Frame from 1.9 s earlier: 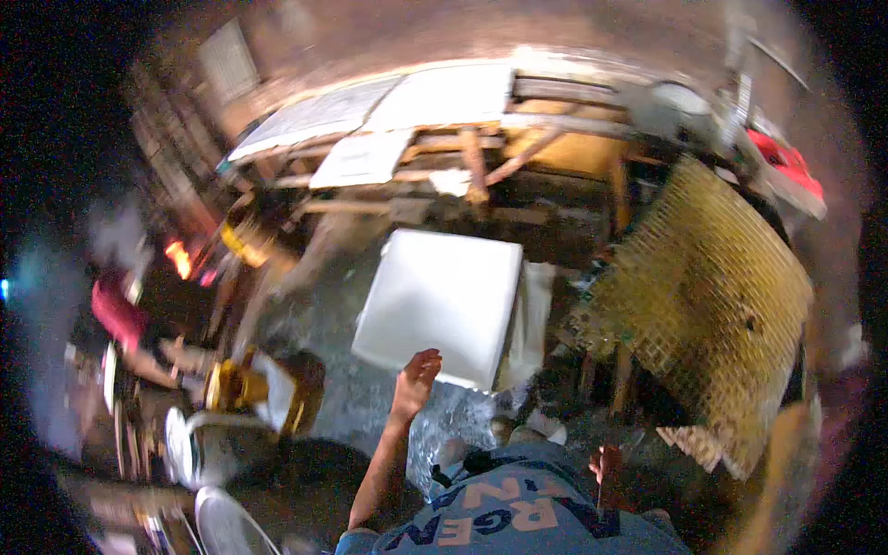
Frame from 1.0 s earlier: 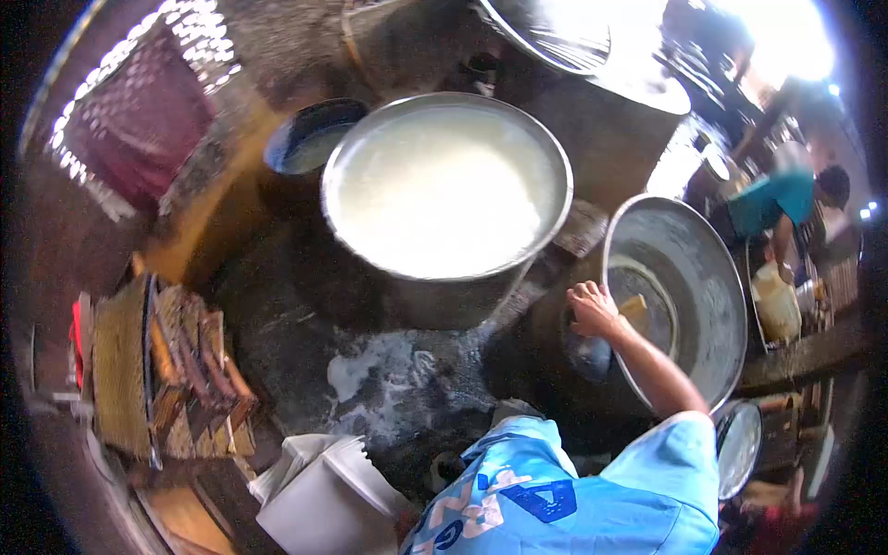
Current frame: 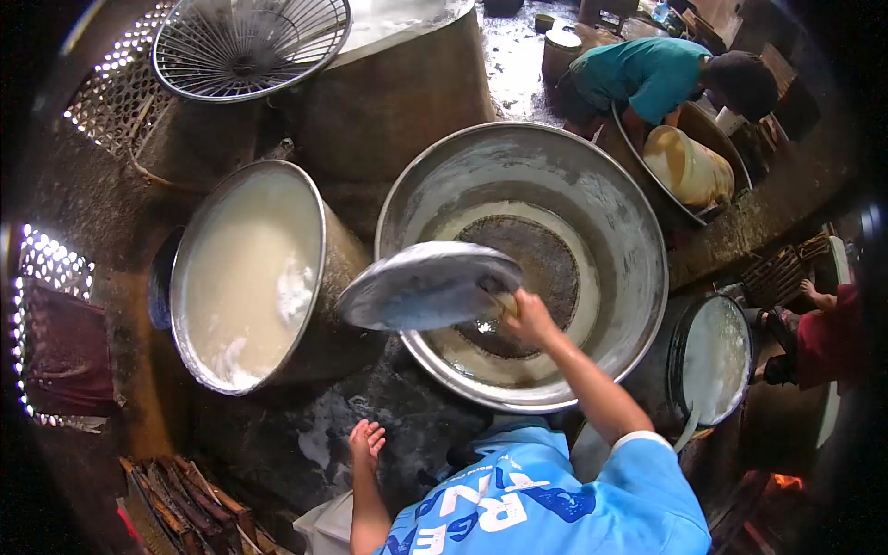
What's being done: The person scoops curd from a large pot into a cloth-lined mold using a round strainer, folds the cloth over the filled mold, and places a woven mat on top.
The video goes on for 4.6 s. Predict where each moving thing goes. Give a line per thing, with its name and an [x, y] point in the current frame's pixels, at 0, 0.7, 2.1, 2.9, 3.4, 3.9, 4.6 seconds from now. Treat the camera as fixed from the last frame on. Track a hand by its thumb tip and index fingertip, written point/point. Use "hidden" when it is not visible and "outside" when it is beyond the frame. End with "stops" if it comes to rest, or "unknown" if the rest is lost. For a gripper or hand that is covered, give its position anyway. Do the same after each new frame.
round metal scoop with wooden handle: [430, 286] [538, 242] [345, 356] [544, 255] [472, 264] [347, 421] [277, 441]
left hand: [363, 425]/[367, 421] [416, 444]/[421, 450] [385, 485]/[389, 481] [415, 481]/[424, 481] [415, 485]/[416, 484] [430, 527]/[435, 520] [407, 524]/[410, 518]
right hand: [504, 315]/[508, 298] [574, 258]/[576, 256] [419, 408]/[427, 388] [570, 284]/[574, 280] [495, 325]/[496, 324] [421, 456]/[425, 452] [386, 491]/[382, 491]

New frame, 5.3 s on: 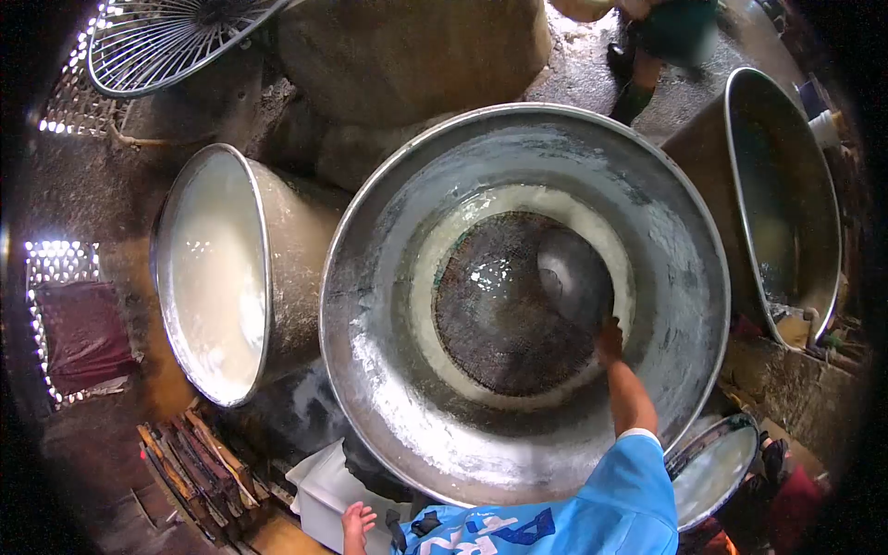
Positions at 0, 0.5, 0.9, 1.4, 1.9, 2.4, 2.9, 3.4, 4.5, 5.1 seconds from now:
round metal scoop with wooden handle: [573, 282] [463, 325] [292, 433] [306, 492] [362, 461] [354, 449] stops
round woven bamboo sieve: [518, 304] [518, 304] [518, 304] [518, 304] [518, 304] [518, 304] [522, 305] [516, 310] outside outside
left hand: [359, 505]/[362, 503] [361, 509]/[364, 506] [360, 513]/[365, 506] [385, 533]/[390, 530] [366, 513]/[371, 512] [372, 500]/[375, 497] [361, 494]/[363, 492] [360, 497]/[364, 492] [386, 480]/[390, 479] [460, 550]/[462, 542]
right hand: [597, 333]/[606, 322] [467, 404]/[472, 404] [361, 499]/[369, 489] [323, 496]/[300, 484] [355, 459]/[355, 450] [548, 383]/[558, 383] [546, 386]/[547, 385] [544, 382]/[547, 376] outside outside

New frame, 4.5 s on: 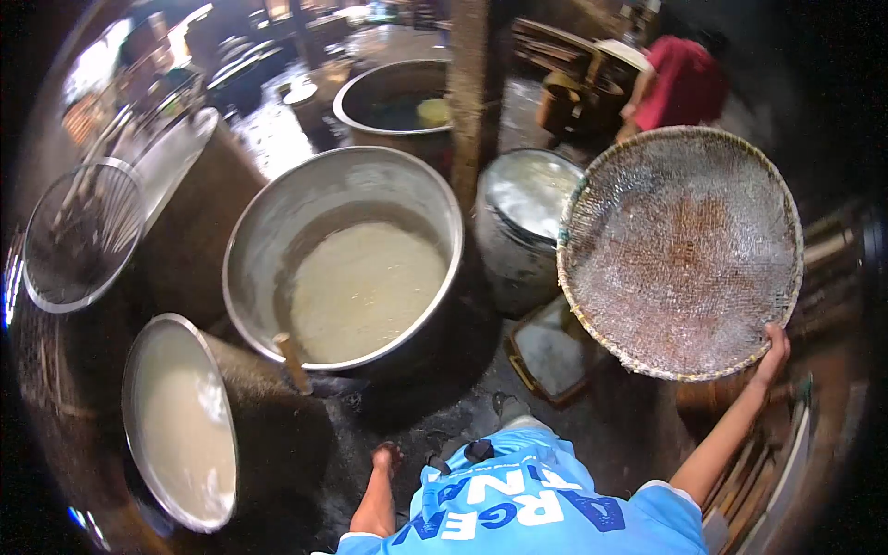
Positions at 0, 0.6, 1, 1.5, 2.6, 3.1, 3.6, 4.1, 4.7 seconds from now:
round metal scoop with wooden handle: [316, 380] [316, 380] [316, 380] hidden [299, 336] [377, 250] [406, 308] [383, 300] [342, 425]
round woven bamboo sieve: [680, 253] [669, 383] [653, 377] [609, 337] hidden hidden hidden hidden hidden
left hand: [391, 444]/[394, 442] [489, 405]/[486, 404] [497, 417]/[490, 417] [437, 476]/[437, 474] [367, 438]/[371, 440] [375, 405]/[380, 413] [374, 410]/[380, 414] [391, 448]/[394, 450] [560, 475]/[559, 472]
right hand: [768, 327]/[767, 324] [680, 406]/[680, 408] [645, 395]/[647, 400] [531, 348]/[527, 343] [337, 294]/[331, 289] [403, 227]/[402, 218] [419, 271]/[413, 276] [396, 246]/[398, 244] [349, 368]/[346, 367]

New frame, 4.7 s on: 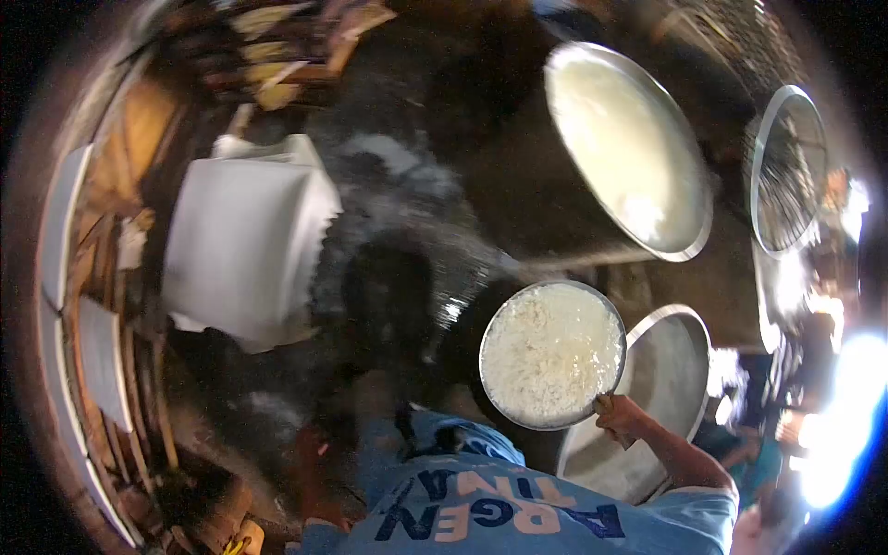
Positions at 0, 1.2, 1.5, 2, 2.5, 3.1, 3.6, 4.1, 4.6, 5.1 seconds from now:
round metal scoop with wooden handle: [552, 354] [244, 197] [245, 167] [547, 177] [621, 395] [553, 365] [569, 392] [638, 405] [408, 298] [227, 248]
left hand: [314, 426]/[315, 424] [274, 456]/[279, 451] [237, 414]/[242, 411] [444, 329]/[445, 322] [610, 347]/[591, 345] [602, 344]/[577, 343] [606, 345]/[590, 349] [493, 343]/[493, 337] [257, 411]/[263, 409] [286, 482]/[297, 481]
right hand: [595, 423]/[597, 420] [258, 242]/[270, 237] [274, 213]/[288, 199] [546, 298]/[552, 287] [593, 429]/[593, 432] [549, 407]/[554, 396] [569, 437]/[568, 435] [647, 465]/[649, 466] [450, 369]/[453, 367] [249, 298]/[252, 300]

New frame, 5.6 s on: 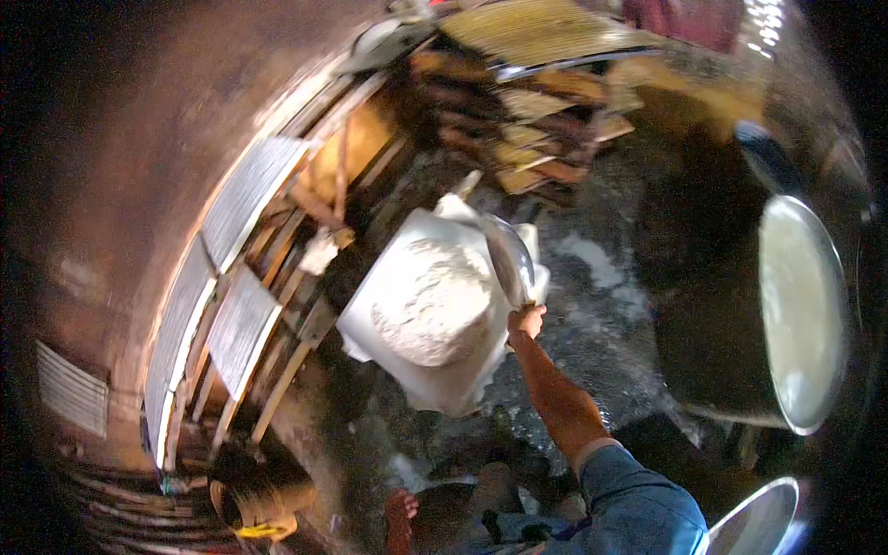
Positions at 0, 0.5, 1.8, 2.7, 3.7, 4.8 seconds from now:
round metal scoop with wooden handle: [508, 261] [758, 486] [718, 513] [615, 426] [502, 271] outside
left hand: [403, 492]/[409, 492] [709, 502]/[705, 494] [733, 502]/[719, 503] [422, 472]/[429, 469] [397, 492]/[405, 491] [730, 499]/[716, 489]
right hand: [516, 313]/[535, 312] [723, 530]/[721, 530] [686, 546]/[685, 547] [614, 499]/[616, 493] [505, 315]/[517, 317] outside

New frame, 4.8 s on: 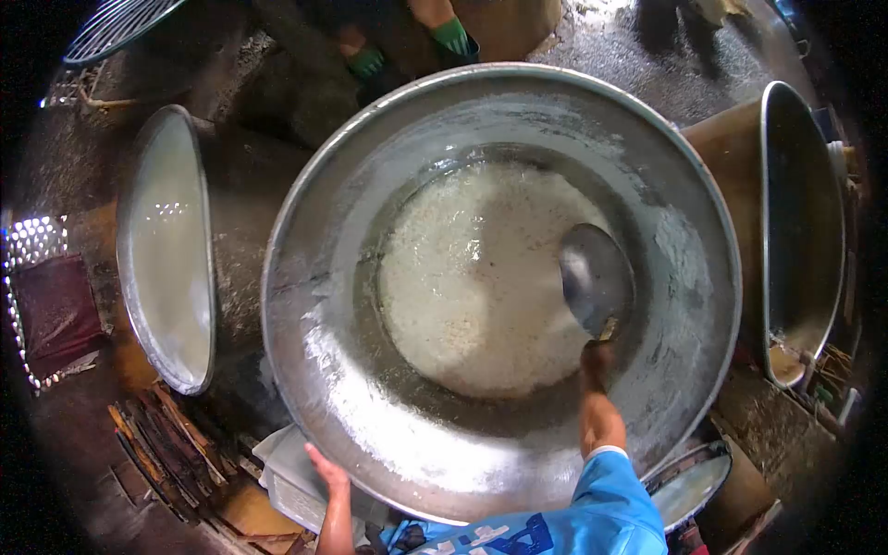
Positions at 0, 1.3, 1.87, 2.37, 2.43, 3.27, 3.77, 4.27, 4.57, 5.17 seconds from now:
round metal scoop with wooden handle: [597, 279] [298, 500] [306, 518] [305, 515] [299, 513] [427, 380] [581, 303] [526, 233] [497, 259] [295, 502]
left hand: [305, 446]/[317, 433] [359, 534]/[360, 537] outside outside outside [304, 478]/[314, 464] [313, 457]/[321, 442] [322, 459]/[316, 453] [314, 455]/[334, 446] [369, 544]/[369, 540]
right hand: [594, 343]/[604, 339] outside/[359, 548] [333, 531]/[334, 527] [322, 520]/[326, 517] [315, 517]/[319, 512] [431, 451]/[435, 453] [509, 333]/[523, 335] [523, 296]/[527, 295] [532, 343]/[535, 342] [356, 552]/[354, 546]

